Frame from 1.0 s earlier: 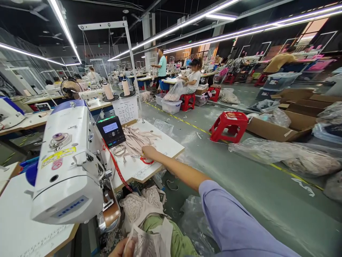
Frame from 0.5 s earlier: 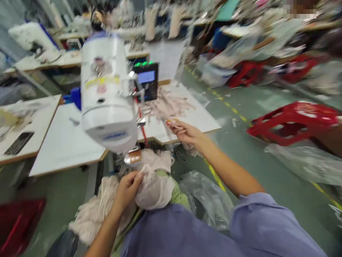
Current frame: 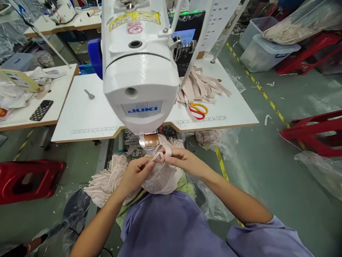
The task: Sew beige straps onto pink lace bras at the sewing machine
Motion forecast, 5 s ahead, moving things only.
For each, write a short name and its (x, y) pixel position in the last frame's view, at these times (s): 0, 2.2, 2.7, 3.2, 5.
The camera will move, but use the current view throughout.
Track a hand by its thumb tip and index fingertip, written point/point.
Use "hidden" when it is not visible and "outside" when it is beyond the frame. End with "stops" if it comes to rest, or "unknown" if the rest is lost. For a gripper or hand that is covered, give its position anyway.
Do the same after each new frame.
pink lace bra: (162, 173) (156, 161) (157, 161) (160, 157) (165, 149)
left hand: (155, 163)/(160, 164) (149, 143)/(154, 143) (150, 143)/(155, 141) (149, 145)/(153, 141) (157, 152)/(154, 138)

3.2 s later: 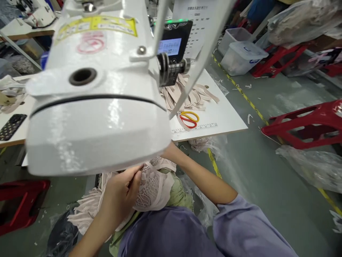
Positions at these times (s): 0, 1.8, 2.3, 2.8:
pink lace bra: (154, 186) (159, 174) stops
left hand: (139, 172)/(145, 164) (150, 177)/(146, 160) (148, 175)/(147, 158) (143, 175)/(139, 162)

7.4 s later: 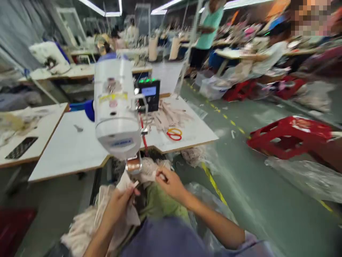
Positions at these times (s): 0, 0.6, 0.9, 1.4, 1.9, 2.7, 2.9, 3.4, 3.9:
pink lace bra: (134, 191) (133, 188) (135, 188) (137, 189) (134, 186) (140, 183) (139, 183) (138, 183) (126, 177)
beige strap: hidden (142, 186) (150, 188) (150, 190) (153, 185) (154, 183) (154, 184) (152, 181) (143, 165)
left hand: (137, 184)/(140, 196) (140, 188)/(142, 183) (144, 191)/(146, 191) (147, 191)/(147, 194) (142, 188)/(143, 192) (149, 185)/(146, 193) (149, 184)/(147, 190) (146, 182)/(146, 184) (117, 196)/(113, 170)
right hand: (158, 181)/(156, 181) (143, 188)/(141, 187) (146, 191)/(147, 192) (148, 193)/(149, 195) (153, 187)/(151, 183) (151, 186)/(151, 188) (150, 186)/(150, 188) (149, 183)/(149, 186) (141, 172)/(140, 173)

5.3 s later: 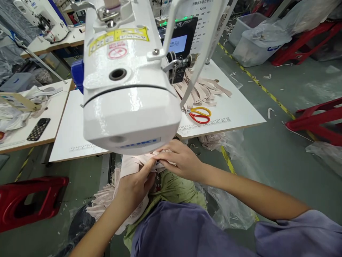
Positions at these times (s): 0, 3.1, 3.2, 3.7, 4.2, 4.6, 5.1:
pink lace bra: (138, 166) (160, 176) (172, 178) (164, 174) (157, 181) (157, 179) (161, 175)
beige strap: (158, 156) hidden hidden hidden (159, 178) (157, 179) (154, 180)
left hand: (150, 173)/(153, 156) (182, 203)/(168, 177) (182, 208)/(171, 179) (167, 184)/(166, 193) (159, 180)/(164, 189) (160, 181)/(164, 192) (160, 176)/(161, 189)
right hand: (163, 157)/(154, 156) (170, 170)/(166, 171) (175, 170)/(173, 175) (168, 187)/(172, 192) (163, 182)/(160, 175) (163, 183)/(159, 180) (164, 184)/(161, 184)

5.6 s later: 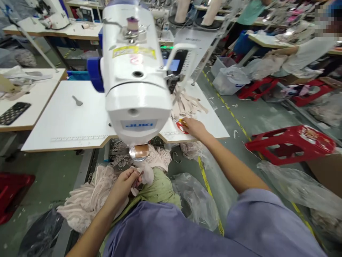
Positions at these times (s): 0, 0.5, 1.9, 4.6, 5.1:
pink lace bra: (145, 173) (145, 173) (138, 177) (129, 162) (134, 157)
beige strap: (137, 173) (136, 175) (130, 174) hidden hidden
red and yellow scissors: (182, 126) (172, 186) (170, 176) (182, 117) (182, 117)
left hand: (143, 170)/(141, 179) (140, 170)/(141, 178) (132, 169)/(134, 178) (140, 170)/(136, 151) (135, 164)/(137, 147)
right hand: (184, 124)/(185, 122) (175, 195)/(170, 184) (167, 173)/(165, 166) (144, 131)/(143, 132) (152, 133)/(151, 132)

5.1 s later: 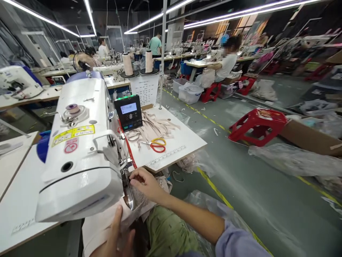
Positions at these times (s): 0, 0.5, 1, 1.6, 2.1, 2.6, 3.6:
pink lace bra: (120, 218) (116, 222) (117, 222) (156, 219) (153, 205) (151, 197) (147, 204)
left hand: (122, 230)/(118, 206) (132, 234)/(123, 209) (136, 237)/(113, 215) unknown
right hand: (130, 182)/(130, 180) (137, 195)/(136, 196) (133, 211)/(135, 202) (149, 220)/(145, 223) unknown

